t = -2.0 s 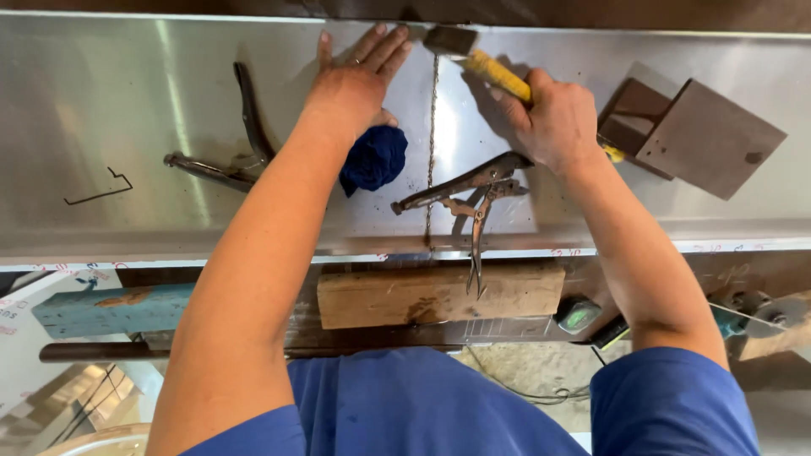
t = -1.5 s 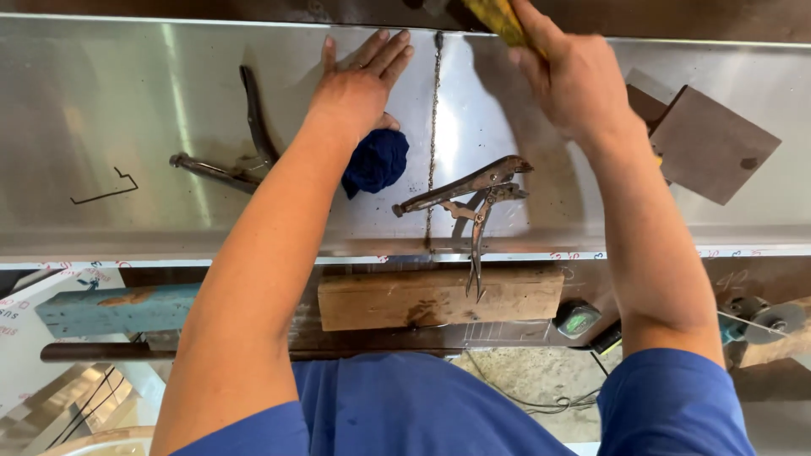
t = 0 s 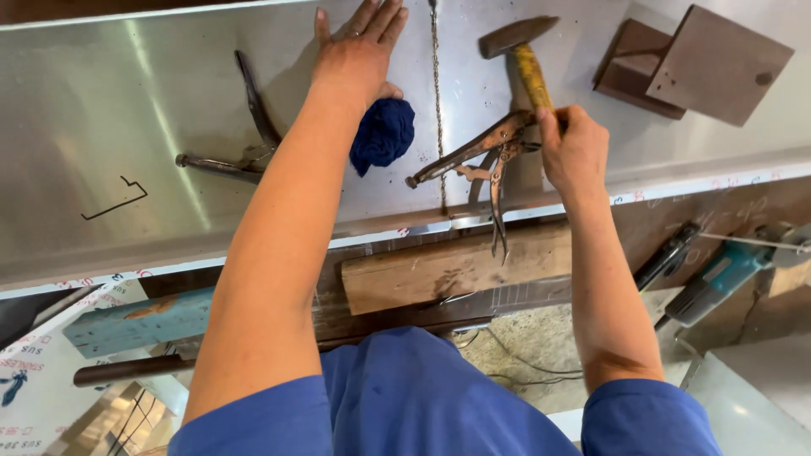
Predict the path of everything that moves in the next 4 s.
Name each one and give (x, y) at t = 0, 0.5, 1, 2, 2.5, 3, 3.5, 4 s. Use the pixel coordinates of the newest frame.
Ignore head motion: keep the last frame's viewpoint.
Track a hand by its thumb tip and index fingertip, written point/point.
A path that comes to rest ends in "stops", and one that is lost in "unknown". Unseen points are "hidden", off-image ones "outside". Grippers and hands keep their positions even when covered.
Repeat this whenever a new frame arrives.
yellow-handled hammer: (536, 89) (555, 113) stops
left hand: (395, 99)/(405, 7) (413, 66)/(409, 18) (418, 77)/(422, 21) (413, 88)/(429, 18) (438, 18)/outside (444, 14)/outside outside outside
right hand: (540, 114)/(552, 115) (532, 220)/(557, 206) (521, 222)/(529, 211) (445, 92)/outside stops

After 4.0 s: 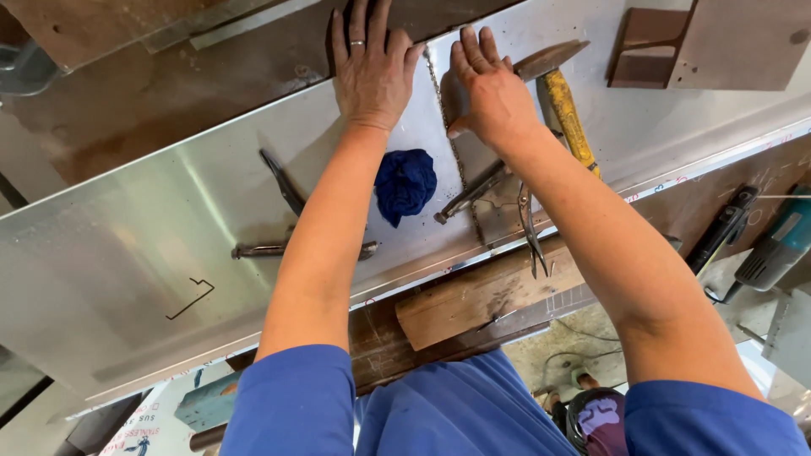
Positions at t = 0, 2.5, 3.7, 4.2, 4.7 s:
black welding electrode holder with rod: (722, 231) outside (506, 207) stops
right hand: (459, 141)/(455, 46) (778, 322)/outside (501, 234)/(510, 214) stops

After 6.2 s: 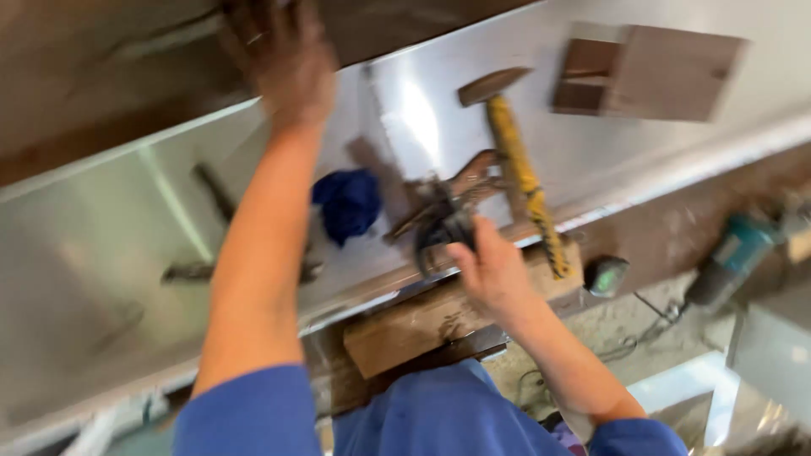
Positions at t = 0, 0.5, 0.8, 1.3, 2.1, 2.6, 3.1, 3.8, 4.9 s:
black welding electrode holder with rod: (450, 228) (444, 210) (443, 218) (464, 204) (460, 187) stops
left hand: (312, 30)/outside (294, 26)/outside (317, 26)/outside (313, 22)/outside (316, 25)/outside stops
right hand: (451, 240)/(463, 215) (448, 236)/(456, 215) (454, 241)/(463, 214) (464, 228)/(472, 209) (456, 209)/(468, 194) stops

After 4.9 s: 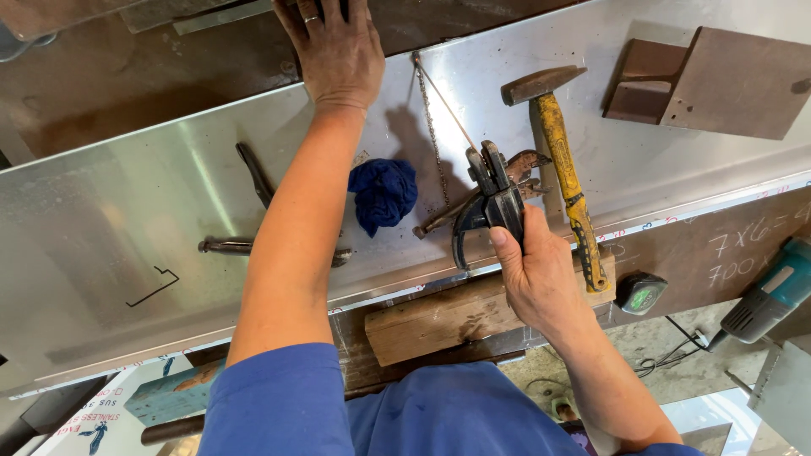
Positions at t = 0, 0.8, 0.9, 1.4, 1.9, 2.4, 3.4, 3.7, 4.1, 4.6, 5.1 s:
left hand: (366, 19)/outside (364, 18)/outside (365, 21)/outside (364, 19)/outside (367, 22)/outside (367, 21)/outside (371, 24)/outside (362, 14)/outside outside outside outside

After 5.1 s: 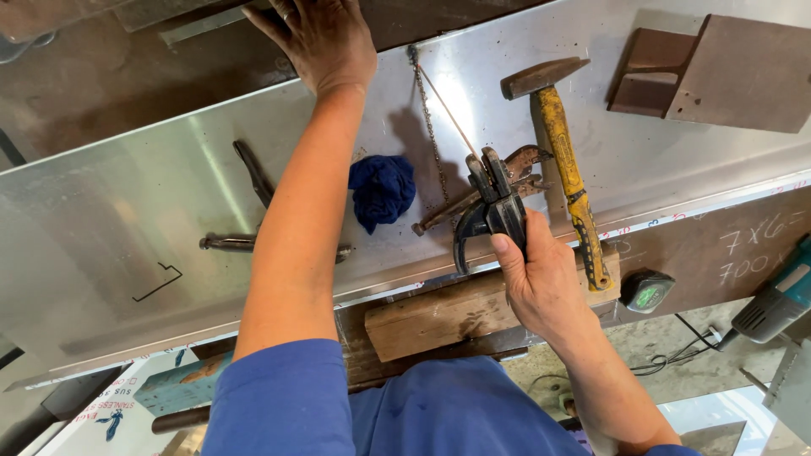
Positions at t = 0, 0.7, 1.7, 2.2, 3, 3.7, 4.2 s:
black welding electrode holder with rod: (502, 206) (507, 209) (503, 213) (505, 216) (741, 253) (708, 250) (708, 250)
dark blue rag: (383, 190) (383, 190) (383, 190) (383, 190) (383, 190) (383, 190) (419, 79)
right hand: (497, 236)/(508, 215) (500, 238)/(512, 221) (499, 241)/(510, 221) (502, 243)/(510, 224) (717, 255)/(748, 260) (521, 215)/(531, 183) (436, 105)/(436, 60)

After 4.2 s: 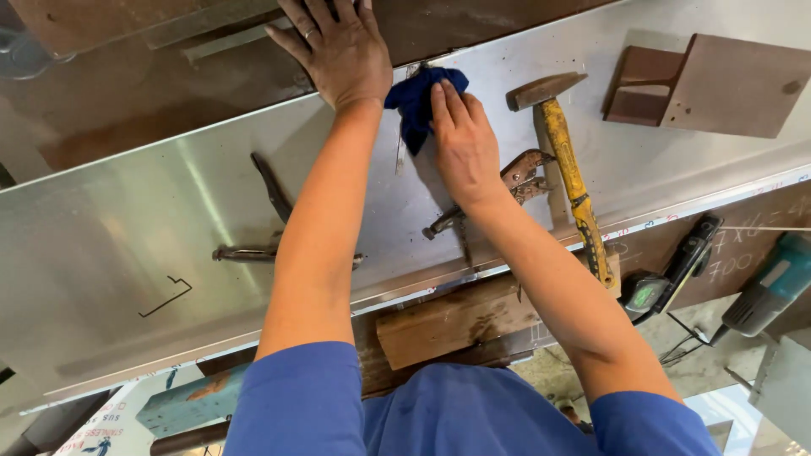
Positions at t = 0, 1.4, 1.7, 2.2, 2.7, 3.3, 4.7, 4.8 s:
yellow-handled hammer: (566, 162) (566, 162) (566, 162) (566, 162) (566, 162) (566, 162) (508, 110) (504, 108)
dark blue rag: (419, 101) (415, 88) (413, 94) (412, 119) (400, 137) (410, 93) (395, 200) (395, 200)
right hand: (438, 125)/(439, 84) (431, 104)/(426, 79) (431, 104)/(426, 82) (431, 122)/(427, 103) (428, 131)/(424, 116) (434, 105)/(432, 76) (494, 114)/(515, 115) (492, 109)/(513, 110)

